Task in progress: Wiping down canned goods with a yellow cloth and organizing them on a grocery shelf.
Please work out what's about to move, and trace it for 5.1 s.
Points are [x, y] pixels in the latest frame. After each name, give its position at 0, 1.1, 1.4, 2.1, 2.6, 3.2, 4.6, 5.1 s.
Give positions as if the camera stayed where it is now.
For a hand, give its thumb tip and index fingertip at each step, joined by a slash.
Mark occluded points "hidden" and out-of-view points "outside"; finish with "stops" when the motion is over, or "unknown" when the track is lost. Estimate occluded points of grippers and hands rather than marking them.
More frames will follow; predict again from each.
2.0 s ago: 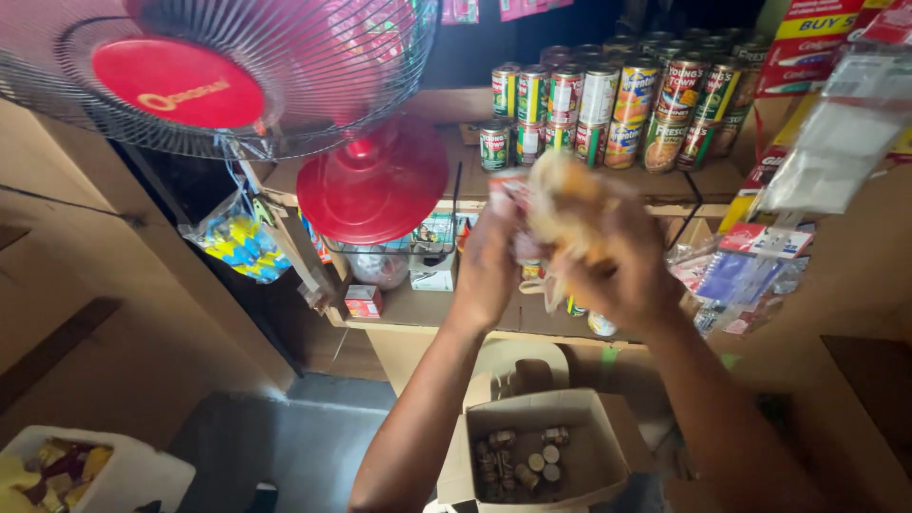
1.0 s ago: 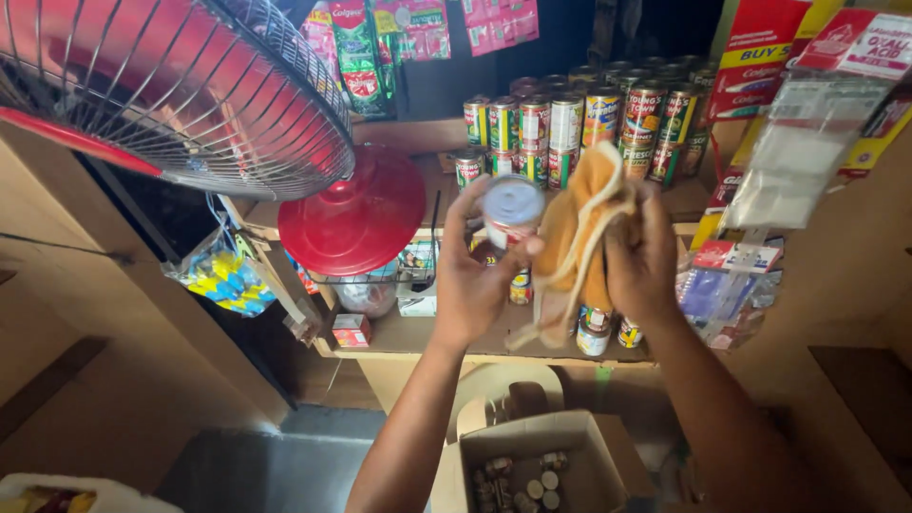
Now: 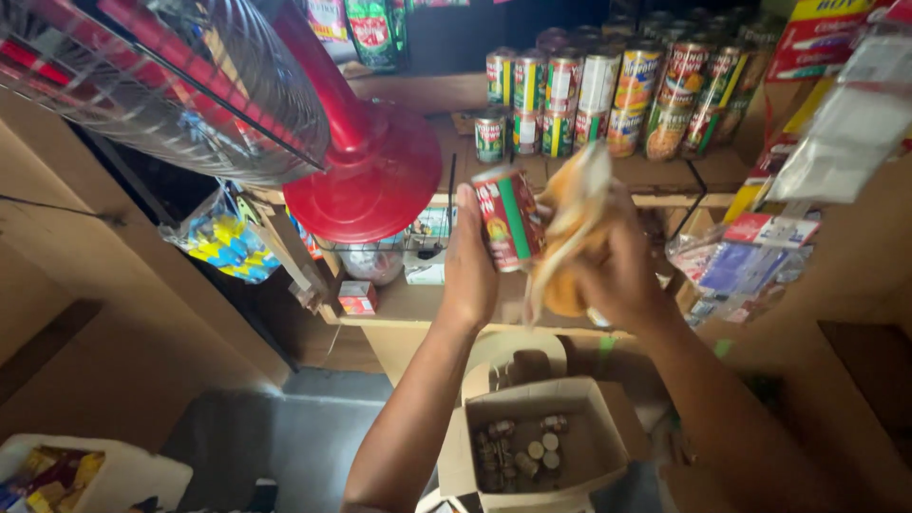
yellow cloth: [573, 231] [638, 207] [533, 247] [546, 286] [611, 227] [575, 265] [548, 238] [547, 249]
red Young's Town sardine can: [507, 217] [544, 231] [538, 231] [525, 231] [533, 232] [531, 218] [521, 228] [513, 231]
left hand: [463, 192]/[522, 187] [558, 260]/[522, 206] [556, 270]/[521, 218] [502, 227]/[532, 220] [549, 257]/[521, 194] [544, 240]/[522, 191] [549, 249]/[512, 182] [524, 228]/[537, 201]
right hand: [574, 235]/[573, 198] [623, 196]/[673, 170] [555, 266]/[556, 211] [561, 296]/[560, 280] [603, 229]/[605, 203] [593, 195]/[545, 214] [529, 251]/[534, 184] [534, 297]/[558, 202]

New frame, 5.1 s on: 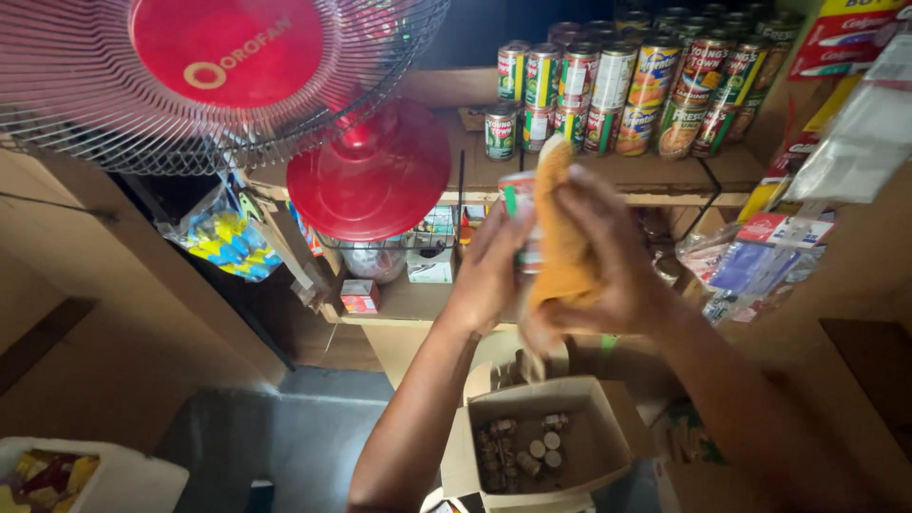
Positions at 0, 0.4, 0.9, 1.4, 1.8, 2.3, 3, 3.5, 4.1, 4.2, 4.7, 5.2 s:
yellow cloth: [560, 242] [572, 242] [651, 181] [608, 236] [541, 293] [533, 232] [525, 264] [556, 321] [676, 246] [681, 252] [649, 221] [587, 199]
red Young's Town sardine can: [522, 221] [538, 228] [554, 227] [536, 224] [502, 225] [510, 248] [493, 195] [548, 205] [639, 206] [646, 210] [566, 147] [564, 130]
left hand: [535, 218]/[546, 189] [554, 235]/[558, 194] [573, 260]/[543, 178] [544, 256]/[525, 187] [512, 225]/[533, 207] [527, 265]/[510, 195] [467, 191]/[521, 178] [551, 224]/[490, 153] [625, 239]/[629, 163] [638, 235]/[631, 162] [601, 152]/[557, 120] [549, 136]/[512, 110]
right hand: [546, 292]/[574, 192] [539, 283]/[572, 176] [651, 172]/[663, 135] [586, 252]/[593, 213] [525, 304]/[539, 261] [540, 262]/[539, 200] [508, 303]/[521, 249] [568, 285]/[565, 253] [671, 245]/[679, 211] [672, 236]/[695, 209] [617, 186]/[623, 146] [556, 162]/[583, 139]

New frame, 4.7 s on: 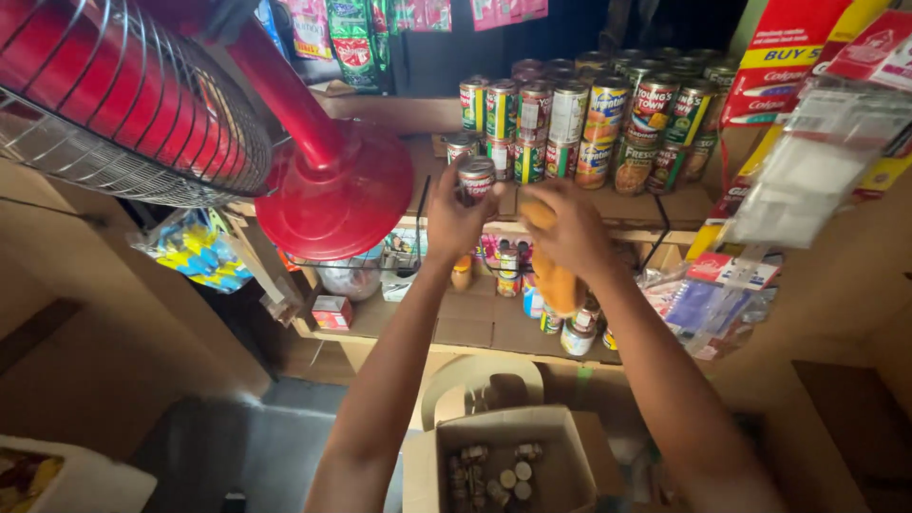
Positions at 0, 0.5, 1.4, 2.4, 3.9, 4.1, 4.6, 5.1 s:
yellow cloth: [551, 256] [512, 231] [498, 237] [489, 236] [479, 232] [479, 232] [503, 307] outside
red Young's Town sardine can: [475, 181] [487, 163] [448, 168] [446, 161] [447, 156] [447, 157] [441, 193] [441, 193]
green and white sardine can: [460, 150] [456, 160] [458, 167] [435, 168] [428, 156] [424, 156] [424, 191] [424, 191]
left hand: [504, 188]/[469, 155] [478, 170]/[443, 143] [460, 188]/[418, 151] [446, 189]/[402, 158] [439, 185]/[405, 151] [436, 187]/[408, 151] [451, 260]/[446, 250] outside/[504, 512]
right hand: [523, 221]/[525, 183] [480, 195]/[510, 174] [479, 194]/[502, 186] [457, 189]/[481, 184] [459, 188]/[479, 182] [460, 190]/[478, 181] [488, 264]/[498, 261] [529, 492]/[534, 493]

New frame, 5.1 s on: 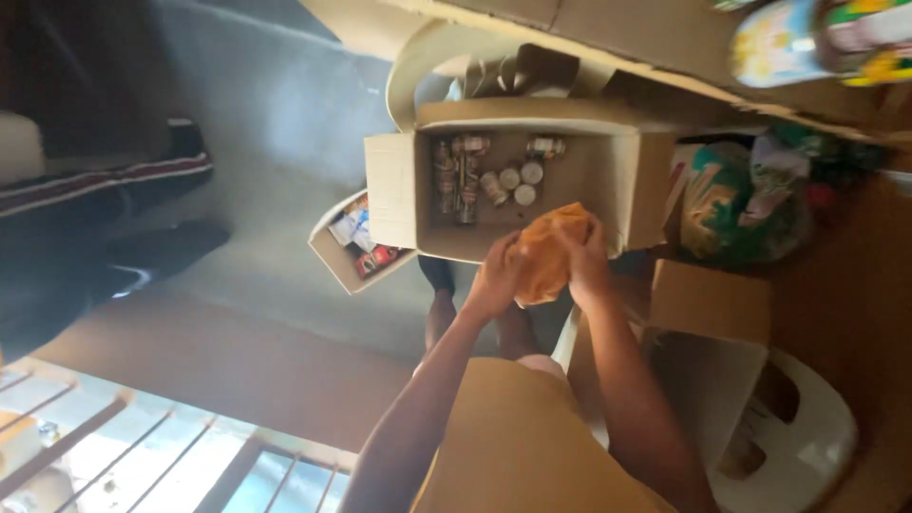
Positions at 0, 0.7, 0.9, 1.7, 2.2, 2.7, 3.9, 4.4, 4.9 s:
yellow cloth: [550, 252] [550, 216] [540, 214] [522, 232] [552, 246] [632, 271] hidden hidden hidden
red Young's Town sardine can: [524, 195] [524, 195] [524, 195] [488, 205] [472, 203] hidden hidden hidden hidden
left hand: [523, 248]/[518, 234] [511, 226]/[498, 204] [512, 224]/[496, 209] [515, 242]/[497, 233] [507, 239]/[497, 210] [761, 263]/[796, 80] unknown
right hand: [561, 222]/[565, 218] [547, 236]/[566, 200] [528, 233]/[544, 210] [516, 247]/[521, 230] [571, 227]/[559, 209] [741, 218]/[689, 128] unknown

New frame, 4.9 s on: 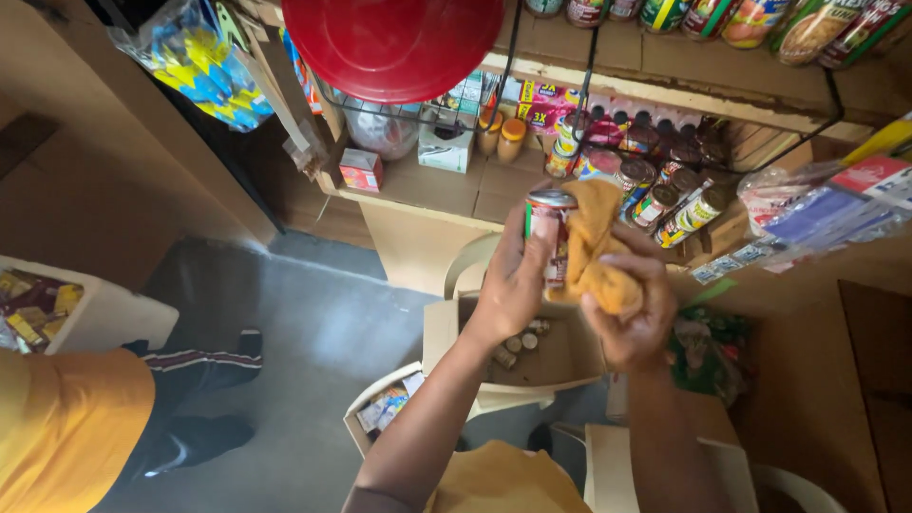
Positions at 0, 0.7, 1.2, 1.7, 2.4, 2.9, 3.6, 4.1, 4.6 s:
yellow cloth: [598, 249] [588, 255] [585, 294] [642, 234] [872, 122] [859, 124] outside outside [833, 117]
red Young's Town sardine can: [549, 235] [534, 226] [568, 236] [595, 214] [753, 131] [792, 70] [802, 130] [807, 94] [781, 50]
left hand: [548, 224]/[548, 185] [516, 222]/[530, 203] [584, 270]/[543, 185] [609, 243]/[601, 168] [736, 123]/[739, 91] [811, 107]/[754, 59] [805, 160]/[828, 51] [809, 89]/[795, 48] [811, 87]/[736, 24]
right hand: [589, 287]/[613, 250] [567, 274]/[609, 259] [626, 261]/[586, 253] [658, 244]/[651, 227] [864, 176]/[886, 99] [804, 145]/[890, 143] [857, 155]/outside [856, 133]/outside [754, 183]/[762, 156]

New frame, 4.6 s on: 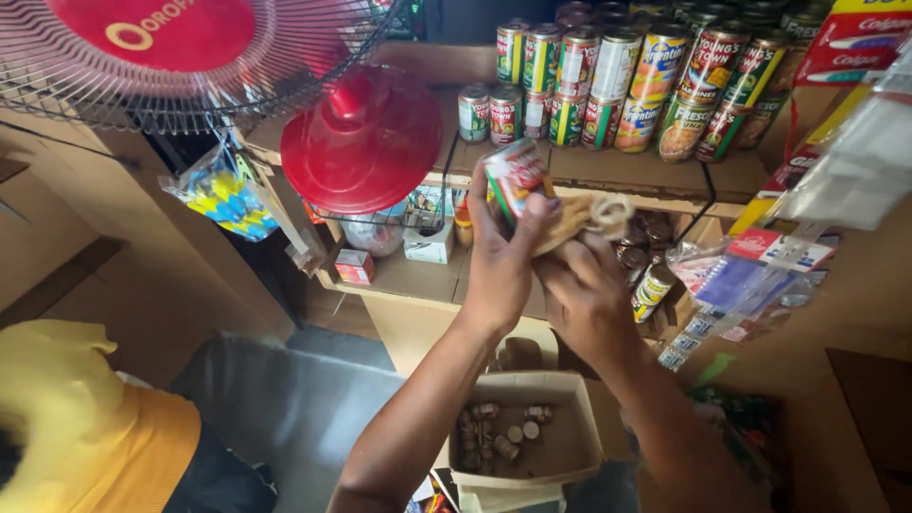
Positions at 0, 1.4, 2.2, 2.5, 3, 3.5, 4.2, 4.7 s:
yellow cloth: [581, 221] [541, 224] [552, 226] [535, 200] stops
red Young's Town sardine can: [519, 182] [486, 198] [528, 150] [527, 119] [520, 127] [519, 120] [512, 127] [517, 130]
left hand: [534, 205]/[503, 166] [492, 204]/[513, 183] [541, 174]/[506, 120] [526, 152]/[511, 91] [493, 125]/[447, 81] [499, 140]/[446, 87] [499, 148]/[447, 94] [491, 138]/[443, 98]
right hand: [548, 272]/[537, 252] [521, 263]/[541, 215] [534, 188]/[549, 193] [515, 132]/[532, 113] [510, 146]/[540, 124] [513, 147]/[543, 132] [520, 147]/[537, 139] [518, 151]/[541, 147]

